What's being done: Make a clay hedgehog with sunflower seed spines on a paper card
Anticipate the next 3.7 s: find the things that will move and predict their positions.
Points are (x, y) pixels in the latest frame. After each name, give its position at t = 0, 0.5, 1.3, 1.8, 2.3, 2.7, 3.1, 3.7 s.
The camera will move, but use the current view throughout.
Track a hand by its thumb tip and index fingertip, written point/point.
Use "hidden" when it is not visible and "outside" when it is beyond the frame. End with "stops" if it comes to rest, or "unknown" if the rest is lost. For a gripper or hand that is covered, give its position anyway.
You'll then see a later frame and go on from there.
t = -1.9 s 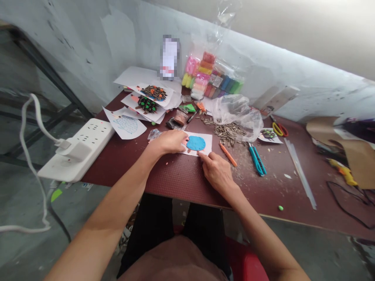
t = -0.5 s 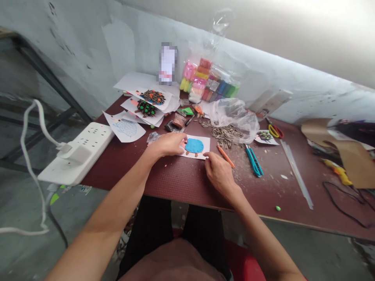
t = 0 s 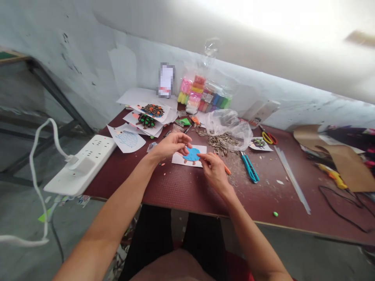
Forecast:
left hand: (187, 146)/(191, 142) (198, 149)/(196, 146) (170, 151)/(171, 151) (166, 149)/(168, 149) (165, 149)/(168, 151) (164, 149)/(164, 150) (163, 149)/(167, 149) (222, 178)/(245, 175)
right hand: (200, 158)/(195, 159) (190, 153)/(190, 155) (184, 172)/(180, 174) (185, 170)/(182, 174) (188, 166)/(184, 170) stops

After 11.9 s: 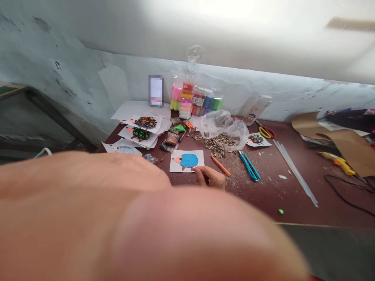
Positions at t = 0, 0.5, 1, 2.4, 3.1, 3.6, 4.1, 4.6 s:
right hand: (196, 170)/(192, 174) (196, 172)/(193, 177) (197, 170)/(194, 177) (203, 169)/(195, 165) (202, 171)/(192, 164) (204, 170)/(195, 163) stops

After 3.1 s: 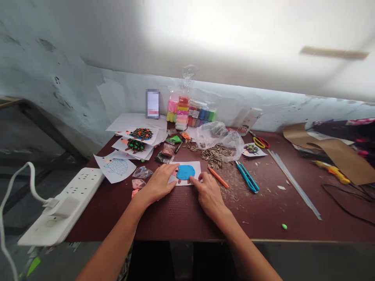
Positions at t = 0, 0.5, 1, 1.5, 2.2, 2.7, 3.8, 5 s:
sunflower seed: hidden hidden hidden hidden hidden hidden (188, 161) (181, 164)
left hand: (173, 180)/(180, 165) (173, 180)/(180, 165) (174, 179)/(179, 166) (174, 179)/(179, 166) (174, 179)/(180, 166) (172, 161)/(180, 159) (175, 163)/(180, 163) (174, 164)/(179, 166)
right hand: (198, 184)/(188, 177) (201, 182)/(191, 175) (202, 182)/(192, 176) (203, 181)/(193, 173) (195, 176)/(187, 172) (195, 151)/(193, 152) (190, 161)/(189, 163) (184, 165)/(180, 165)

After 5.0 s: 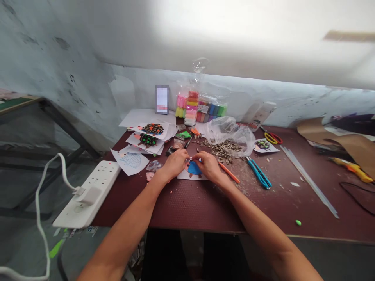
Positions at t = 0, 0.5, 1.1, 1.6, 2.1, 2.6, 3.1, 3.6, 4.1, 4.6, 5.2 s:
sunflower seed: hidden hidden hidden hidden (201, 151) (199, 159) (198, 161) (195, 158) (193, 162) stops
left hand: (184, 159)/(189, 160) (185, 160)/(189, 161) (184, 160)/(190, 162) (184, 160)/(189, 162) (185, 158)/(189, 162) (185, 159)/(189, 161) (185, 157)/(191, 157) (194, 160)/(195, 162) (181, 157)/(189, 153) stops
right hand: (194, 160)/(191, 160) (192, 159)/(190, 160) (192, 160)/(189, 161) (202, 148)/(196, 147) (203, 152)/(200, 154) (204, 159)/(198, 158) (204, 162)/(199, 162) (197, 159)/(195, 159) (197, 162)/(193, 163) (196, 162)/(192, 163) (194, 162)/(191, 164)

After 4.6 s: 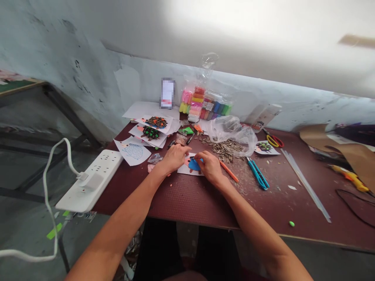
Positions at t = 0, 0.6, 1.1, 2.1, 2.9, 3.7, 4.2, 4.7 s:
right hand: (197, 159)/(193, 159) (195, 158)/(191, 160) (194, 159)/(192, 160) (194, 157)/(194, 161) (197, 137)/(199, 137) (203, 149)/(201, 150) (201, 154)/(198, 154) (199, 156)/(195, 156)

